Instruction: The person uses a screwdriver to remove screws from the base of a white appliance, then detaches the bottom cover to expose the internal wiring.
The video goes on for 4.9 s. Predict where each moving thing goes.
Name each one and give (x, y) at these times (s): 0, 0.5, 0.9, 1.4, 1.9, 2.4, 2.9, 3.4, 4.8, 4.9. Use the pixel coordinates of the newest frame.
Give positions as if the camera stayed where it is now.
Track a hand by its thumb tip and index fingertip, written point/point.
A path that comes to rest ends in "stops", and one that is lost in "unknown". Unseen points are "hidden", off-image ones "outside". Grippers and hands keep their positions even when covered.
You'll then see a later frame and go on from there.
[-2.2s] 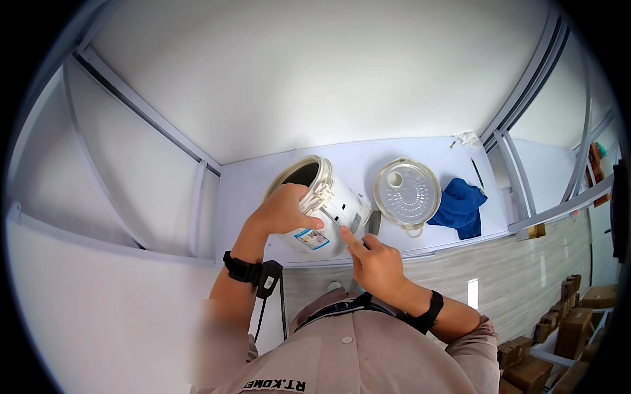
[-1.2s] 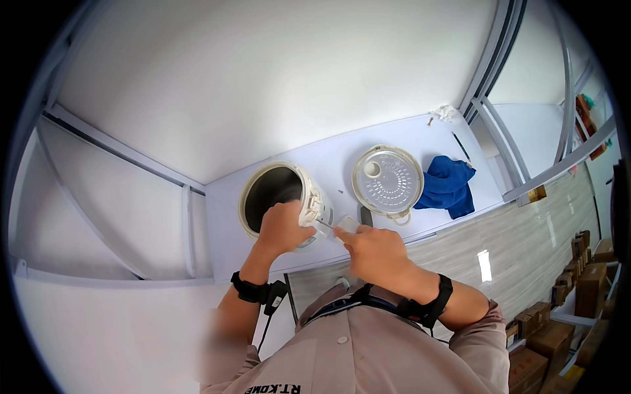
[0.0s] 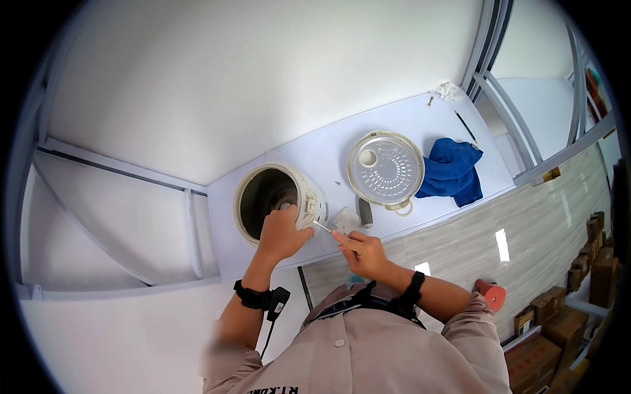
flathead screwdriver: (332, 232) (336, 226) (346, 222) (324, 193) (327, 198) (319, 200) (323, 196) (319, 198) (326, 210) (329, 213)
left hand: (311, 231)/(294, 224) (312, 230)/(293, 224) (315, 216)/(296, 203) (304, 216)/(299, 206) (302, 234)/(293, 213) (293, 242)/(288, 226) (277, 233)/(277, 212) (271, 228)/(272, 207) (299, 233)/(292, 217) (302, 230)/(294, 215)
right hand: (344, 248)/(331, 231) (349, 238)/(335, 226) (342, 235)/(344, 227) (312, 217)/(321, 209) (316, 216)/(325, 208) (316, 216)/(322, 208) (314, 214)/(323, 207) (309, 218)/(320, 210) (325, 225)/(332, 217) (328, 227)/(333, 217)

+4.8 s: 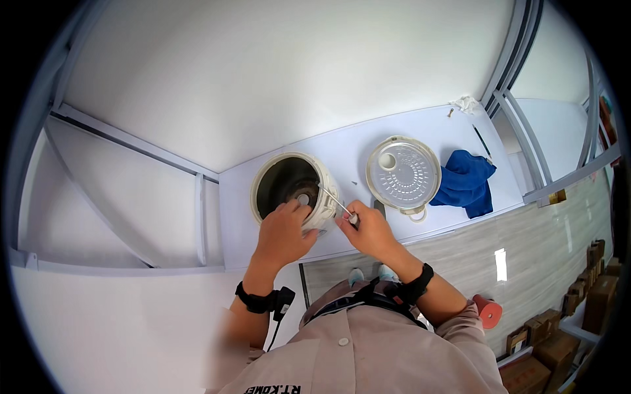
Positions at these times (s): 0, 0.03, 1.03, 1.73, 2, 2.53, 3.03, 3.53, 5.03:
white rice cooker body: (294, 193) (293, 193) (293, 193) (301, 205) (302, 207) (304, 207) (291, 197) (300, 199) (297, 199)
flathead screwdriver: (343, 208) (345, 211) (348, 234) (322, 226) (321, 221) (337, 228) (354, 239) (357, 244) (354, 248)
left hand: (314, 228)/(308, 211) (317, 225)/(310, 209) (301, 215)/(291, 192) (295, 216)/(285, 169) (298, 216)/(290, 167) (321, 227)/(312, 176) (325, 227)/(317, 183) (333, 230)/(327, 221) (327, 231)/(321, 220)
right hand: (341, 223)/(348, 215) (343, 225)/(349, 216) (362, 254)/(346, 229) (339, 241)/(331, 224) (337, 228)/(329, 217) (362, 249)/(357, 239) (372, 254)/(359, 235) (378, 265)/(359, 244) (368, 265)/(353, 247)

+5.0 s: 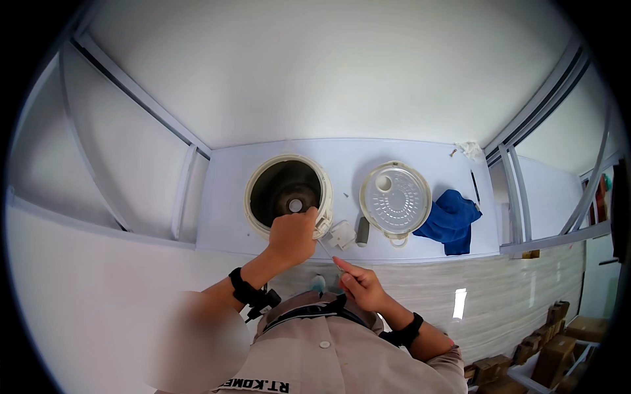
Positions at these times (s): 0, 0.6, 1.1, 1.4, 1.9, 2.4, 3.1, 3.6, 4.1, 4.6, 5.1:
white rice cooker body: (289, 197) (288, 199) (284, 198) (282, 197) (283, 197) (283, 199) (280, 199) (280, 199) (280, 199) stops
flathead screwdriver: (333, 258) (331, 256) (326, 256) (325, 256) (327, 254) (324, 255) (326, 251) (324, 248) (317, 253) (314, 249) (320, 264)
left hand: (310, 236)/(308, 223) (310, 236)/(304, 222) (306, 234)/(301, 220) (305, 233)/(301, 219) (300, 239)/(297, 217) (298, 239)/(291, 223) (297, 237)/(289, 218) (289, 241)/(284, 224) (287, 240)/(282, 226) stops
right hand: (342, 277)/(332, 257) (340, 277)/(332, 255) (334, 274)/(325, 255) (332, 274)/(322, 254) (334, 276)/(327, 253) (329, 275)/(324, 253) (332, 266)/(322, 249) (338, 269)/(327, 249) (331, 273)/(321, 255) (328, 271)/(318, 252) (328, 265)/(312, 254)

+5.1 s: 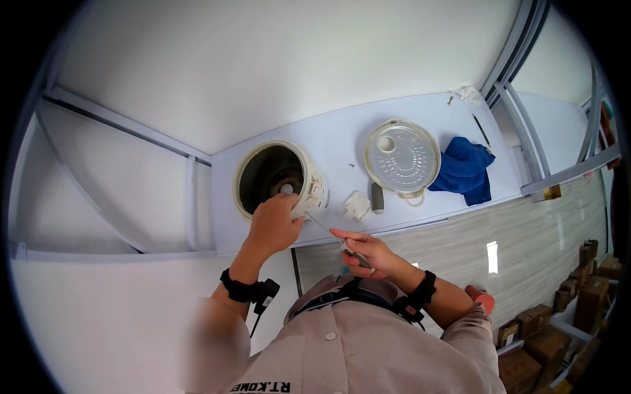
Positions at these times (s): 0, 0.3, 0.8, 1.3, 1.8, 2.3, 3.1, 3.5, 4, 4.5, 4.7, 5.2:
white rice cooker body: (279, 183) (280, 185) (279, 182) (289, 185) (302, 191) (298, 184) (298, 183) (297, 180) (298, 180) (293, 176) stops
flathead screwdriver: (339, 240) (336, 232) (316, 202) (321, 198) (355, 191) (335, 195) (346, 215) (363, 226) (363, 228) (336, 218) (315, 204) (307, 194)
left hand: (300, 218)/(292, 209) (298, 222)/(290, 211) (286, 219)/(280, 206) (294, 219)/(290, 205) (285, 214)/(283, 200) (280, 231)/(283, 218) (306, 233)/(306, 211) (307, 228)/(304, 204) (330, 217)/(314, 199) (295, 210)/(282, 187) (287, 198)/(276, 175) (288, 197)/(279, 175)
right hand: (348, 239)/(329, 231) (345, 246)/(335, 226) (306, 229)/(322, 199) (298, 228)/(321, 192) (339, 209)/(355, 192) (321, 223)/(335, 201) (339, 234)/(348, 215) (362, 239)/(365, 230) (365, 234)/(363, 225) (343, 232)/(338, 217) (326, 225)/(319, 208) (321, 214)/(314, 196)

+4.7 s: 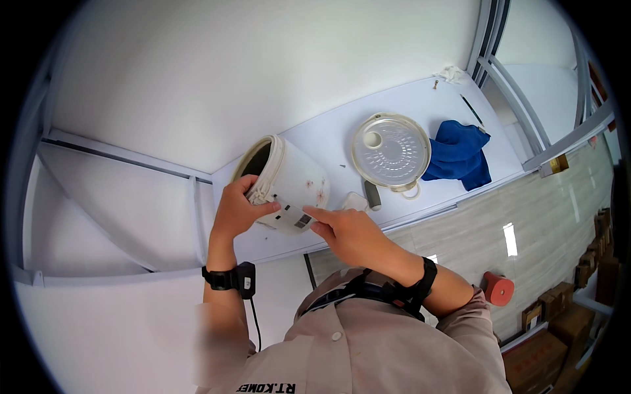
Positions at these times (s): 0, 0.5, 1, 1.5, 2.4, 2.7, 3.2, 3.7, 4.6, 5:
white rice cooker body: (281, 184) (282, 185) (286, 191) (289, 194) (287, 197) (286, 197) (285, 198) stops
flathead screwdriver: (303, 210) (294, 201) (334, 219) (351, 229) (353, 230) (354, 228) (367, 243) (352, 214) (335, 213) (335, 213)
left hand: (278, 207)/(266, 186) (278, 206)/(269, 186) (318, 220)/(301, 208) (331, 230)/(315, 220) (332, 231)/(312, 223) (331, 232)/(312, 223) (328, 231)/(310, 222) (310, 227)/(298, 220) (316, 226)/(305, 220) (320, 225)/(308, 219)
right hand: (315, 229)/(308, 213) (308, 218)/(301, 202) (351, 238)/(340, 218) (367, 250)/(356, 229) (367, 245)/(355, 227) (366, 246)/(353, 228) (363, 235)/(349, 239) (368, 225)/(357, 213) (361, 228)/(357, 226) (341, 228)/(344, 228)

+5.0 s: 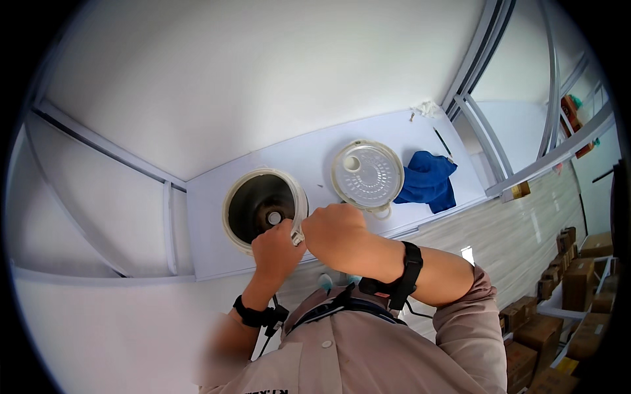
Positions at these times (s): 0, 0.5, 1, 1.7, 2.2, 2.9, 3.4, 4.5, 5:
white rice cooker body: (265, 210) (263, 209) (259, 207) (262, 209) (259, 213) (254, 217) stops
left hand: (301, 239)/(290, 233) (295, 240)/(285, 232) (290, 244)/(278, 234) (286, 243)/(277, 234) (280, 252)/(274, 241) (267, 263)/(258, 245) (289, 237)/(274, 238) (283, 244)/(269, 244) (286, 247)/(272, 247)
right hand: (327, 242)/(328, 243) (335, 237)/(326, 232) (329, 243)/(319, 233) (336, 239)/(330, 233) (338, 226)/(337, 226) (326, 236)/(328, 236) (325, 234)/(330, 233) (332, 234)/(336, 232) (327, 232)/(332, 230)

